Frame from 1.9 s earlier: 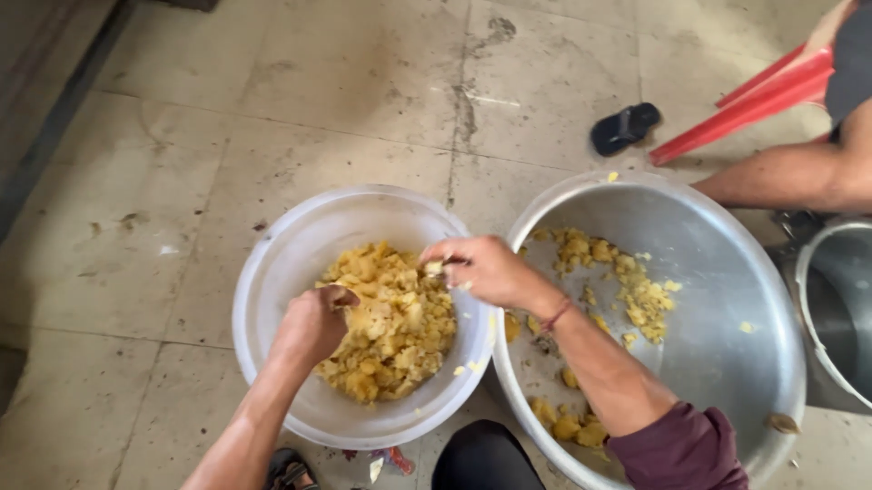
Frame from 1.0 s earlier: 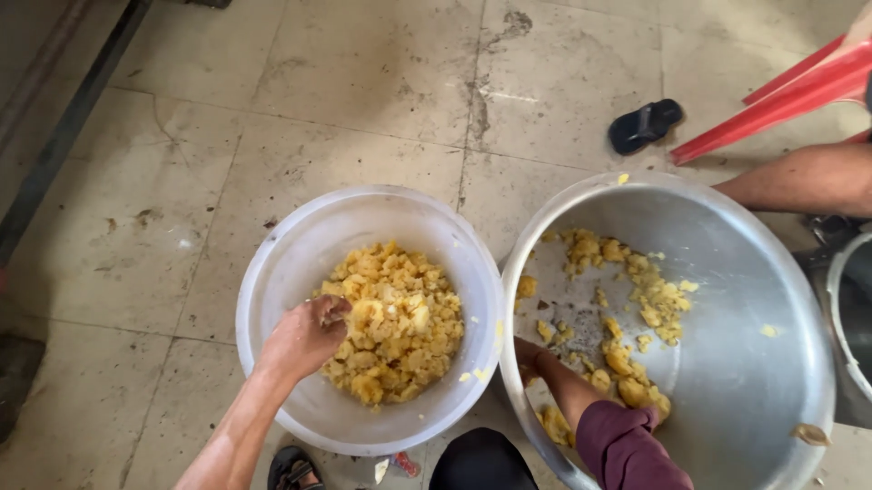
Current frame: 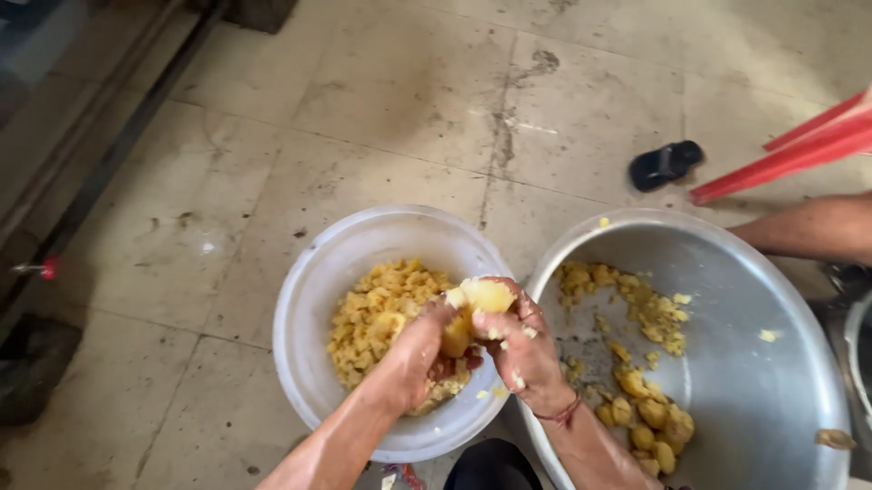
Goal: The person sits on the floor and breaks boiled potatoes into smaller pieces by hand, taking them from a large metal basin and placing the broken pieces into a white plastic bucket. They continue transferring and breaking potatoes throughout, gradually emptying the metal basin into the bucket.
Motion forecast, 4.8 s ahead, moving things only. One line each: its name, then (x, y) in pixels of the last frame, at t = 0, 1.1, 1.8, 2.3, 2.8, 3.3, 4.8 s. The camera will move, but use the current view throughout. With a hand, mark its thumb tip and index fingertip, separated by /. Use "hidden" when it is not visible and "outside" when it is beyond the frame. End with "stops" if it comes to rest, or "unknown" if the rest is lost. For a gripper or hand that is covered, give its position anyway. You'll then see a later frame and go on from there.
handful of boiled potatoes: (473, 310) (398, 290) (440, 281) hidden hidden hidden hidden
handful of boiled potatoes: hidden hidden hidden (527, 339) (553, 335) (600, 328) (416, 308)
left hand: (455, 308)/(467, 309) (377, 288)/(374, 264) (370, 289)/(376, 263) (357, 316)/(356, 285) (357, 318)/(360, 292) (395, 324)/(403, 297) (386, 318)/(400, 287)
right hand: (489, 313)/(485, 285) (436, 308)/(408, 288) (453, 317)/(425, 307) (523, 343)/(528, 319) (500, 355)/(495, 363) (616, 343)/(594, 305) (442, 301)/(419, 292)

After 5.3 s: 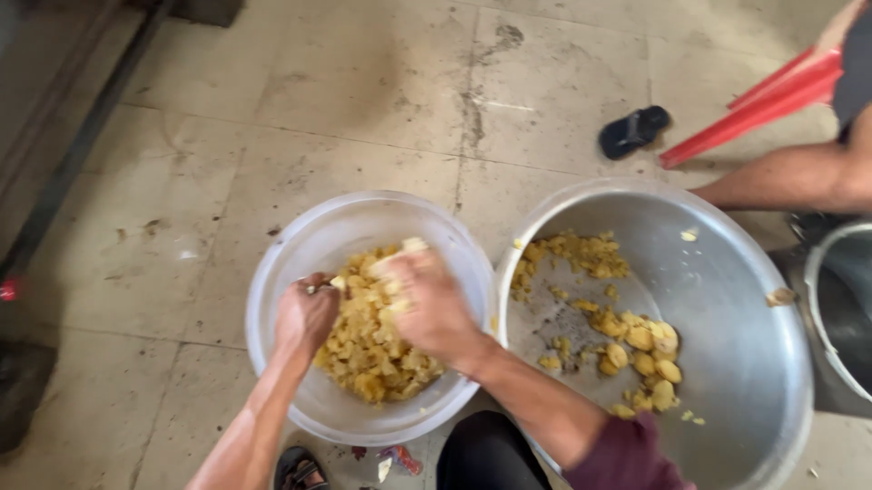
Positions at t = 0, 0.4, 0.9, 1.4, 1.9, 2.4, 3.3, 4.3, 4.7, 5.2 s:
handful of boiled potato pieces: (577, 405) (577, 405) (569, 429) (578, 405) (426, 311) (383, 289) hidden hidden hidden hidden
handful of boiled potatoes: hidden hidden hidden hidden hidden (644, 347) (630, 366) (602, 364) (446, 283) (377, 269)
left hand: (327, 292)/(342, 282) (324, 301)/(340, 292) (326, 304)/(340, 288) (335, 291)/(344, 273) (340, 298)/(343, 266) (325, 297)/(327, 267) (340, 308)/(340, 285) (342, 300)/(347, 279) (395, 275)/(431, 294) (353, 268)/(375, 272)
right hand: (405, 305)/(382, 276) (514, 290)/(504, 281) (554, 418)/(561, 420) (569, 410)/(552, 401) (444, 311)/(420, 315) (382, 300)/(367, 284) (606, 385)/(599, 380) (599, 360)/(575, 361) (444, 278)/(431, 273) (390, 270)/(377, 264)

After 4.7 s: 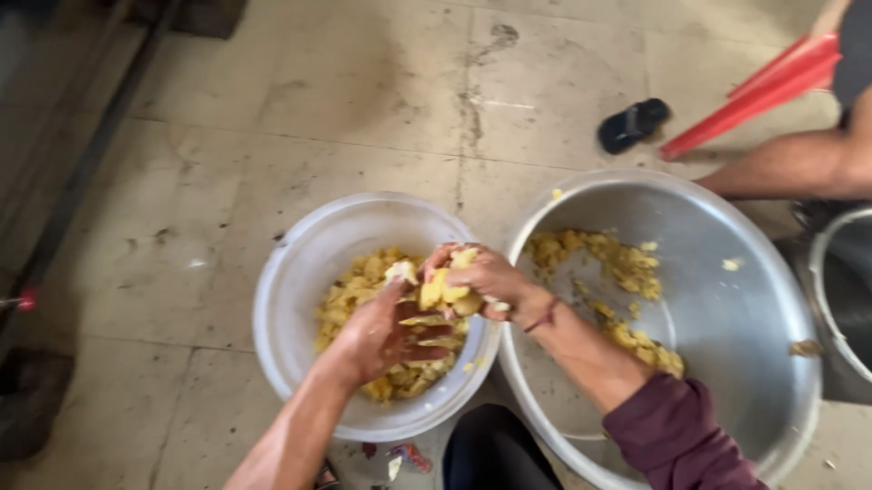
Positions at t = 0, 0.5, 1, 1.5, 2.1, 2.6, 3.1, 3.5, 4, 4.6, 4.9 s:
handful of boiled potatoes: (447, 283) (378, 271) hidden hidden hidden hidden hidden hidden hidden hidden hidden
handful of boiled potatoes: hidden hidden hidden hidden (563, 420) (587, 344) (414, 280) (393, 271) (386, 259) hidden hidden
large metal basin: (658, 338) (658, 338) (658, 338) (658, 338) (634, 325) (652, 325) stops
left hand: (396, 278)/(431, 296) (355, 271)/(376, 275) (334, 296)/(338, 282) (335, 318)/(332, 307) (341, 314)/(338, 303) (353, 308)/(357, 293) (428, 296)/(407, 254) (377, 302)/(375, 269) (331, 273)/(355, 241) (330, 299)/(333, 281) (330, 312)/(326, 298)
right hand: (445, 279)/(431, 274) (391, 272)/(378, 267) (469, 265)/(452, 259) (589, 342)/(604, 329) (533, 422)/(525, 415) (581, 336)/(564, 328) (413, 270)/(411, 250) (398, 281)/(383, 273) (394, 281)/(369, 256) (500, 283)/(485, 269) (571, 371)/(565, 370)

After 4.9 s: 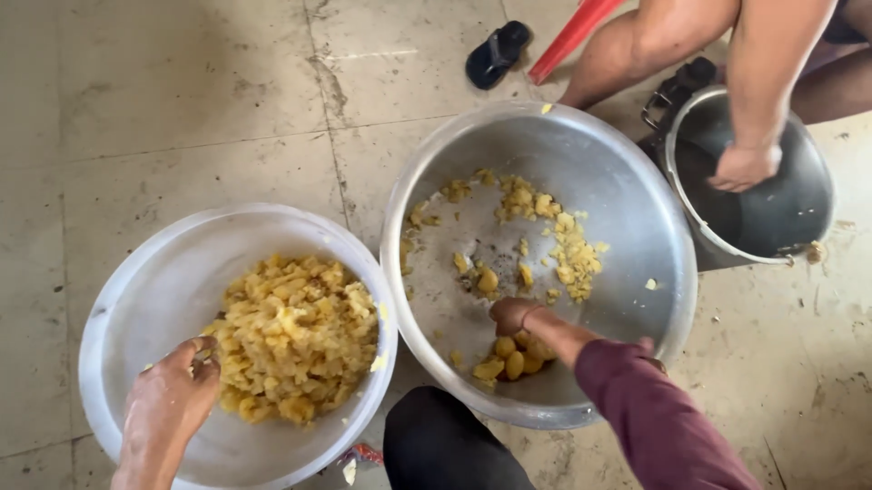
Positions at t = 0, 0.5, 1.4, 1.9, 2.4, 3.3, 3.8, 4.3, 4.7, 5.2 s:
handful of small boiled potatoes: (511, 359) (499, 365) (486, 384) (473, 368) (473, 348) (230, 429) (240, 354) (231, 358) (209, 365) (169, 377)
large metal basin: (538, 264) (535, 263) (550, 281) (541, 272) stops
left hand: (207, 360)/(201, 343) (223, 356)/(206, 343) (225, 345)/(213, 328) (226, 339)/(216, 324) (223, 357)/(215, 339) (203, 357)/(250, 331) (257, 331)/(264, 310) (272, 337)/(275, 322) (245, 322)/(273, 306) (239, 337)/(239, 314)
right hand: (497, 323)/(492, 322) (486, 363)/(477, 359) (488, 398)/(470, 391) (479, 386)/(462, 380) (484, 331)/(479, 335) (251, 377)/(222, 355) (286, 318)/(268, 313) (281, 327)/(272, 323) (279, 312)/(281, 295) (275, 330)/(251, 314)

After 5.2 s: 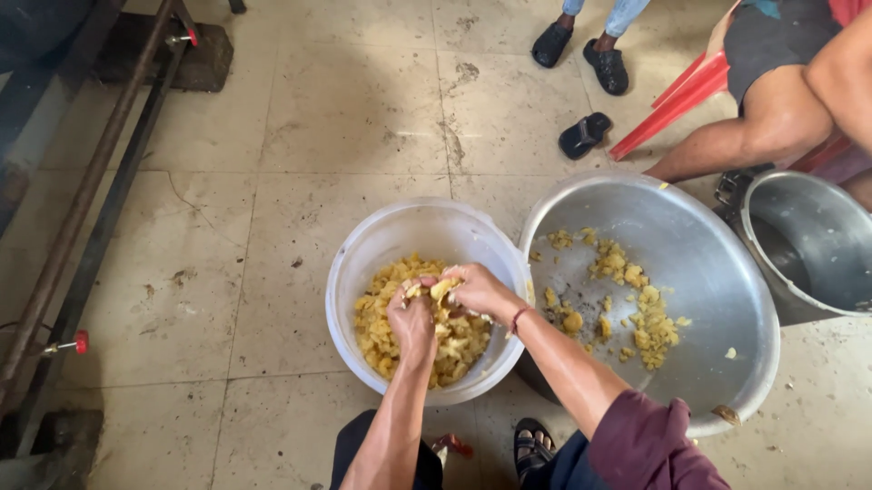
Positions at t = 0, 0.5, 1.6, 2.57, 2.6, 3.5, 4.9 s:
handful of small boiled potatoes: (436, 290) (426, 290) (453, 263) hidden hidden hidden hidden
handful of whole boiled potatoes: hidden hidden hidden (599, 338) (599, 338) (557, 401) (592, 272)
left hand: (423, 301)/(429, 283) (413, 301)/(416, 276) (411, 272)/(413, 262) (424, 299)/(418, 286) (424, 298)/(418, 286) (417, 306)/(403, 296) (438, 295)/(426, 280)
right hand: (454, 297)/(434, 285) (442, 304)/(423, 284) (459, 266)/(446, 259) (481, 243)/(470, 239) (494, 237)/(484, 234) (542, 385)/(535, 378) (612, 280)/(575, 246)

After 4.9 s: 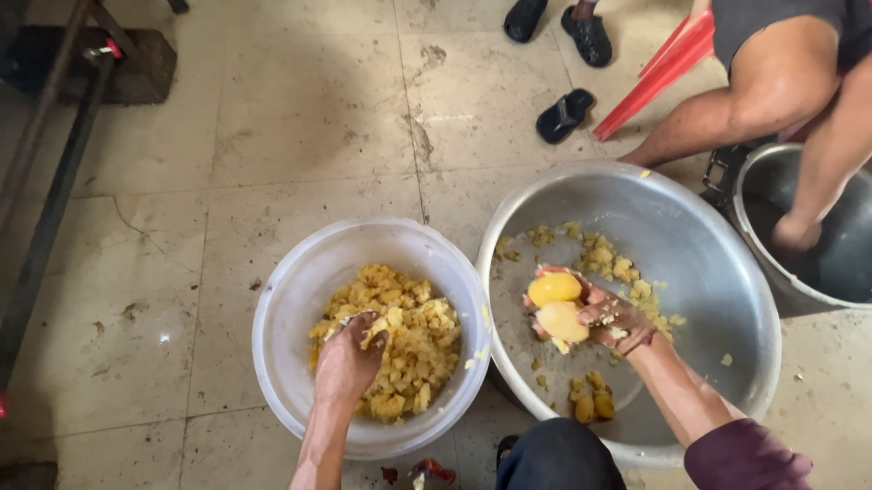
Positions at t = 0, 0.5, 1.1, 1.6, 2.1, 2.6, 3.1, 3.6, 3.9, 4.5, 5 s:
handful of whole boiled potatoes: (559, 305) (357, 303) (362, 296) (370, 292) (374, 283) (373, 288) (375, 278) (389, 275) (378, 263) hidden hidden
left hand: (381, 334)/(369, 315) (333, 291)/(358, 281) (335, 280)/(356, 278) (350, 276)/(373, 275) (365, 289)/(369, 275) (364, 300)/(361, 280) (340, 292)/(351, 277) (336, 304)/(349, 283) (332, 298)/(345, 284) (337, 301)/(321, 272) (343, 302)/(326, 269)
right hand: (579, 321)/(538, 274) (365, 335)/(342, 290) (364, 307)/(354, 284) (380, 301)/(369, 294) (387, 276)/(381, 275) (388, 291)/(362, 282) (376, 283)/(368, 285) (398, 280)/(382, 285) (379, 267)/(375, 270) (370, 338)/(366, 330) (398, 306)/(388, 307)

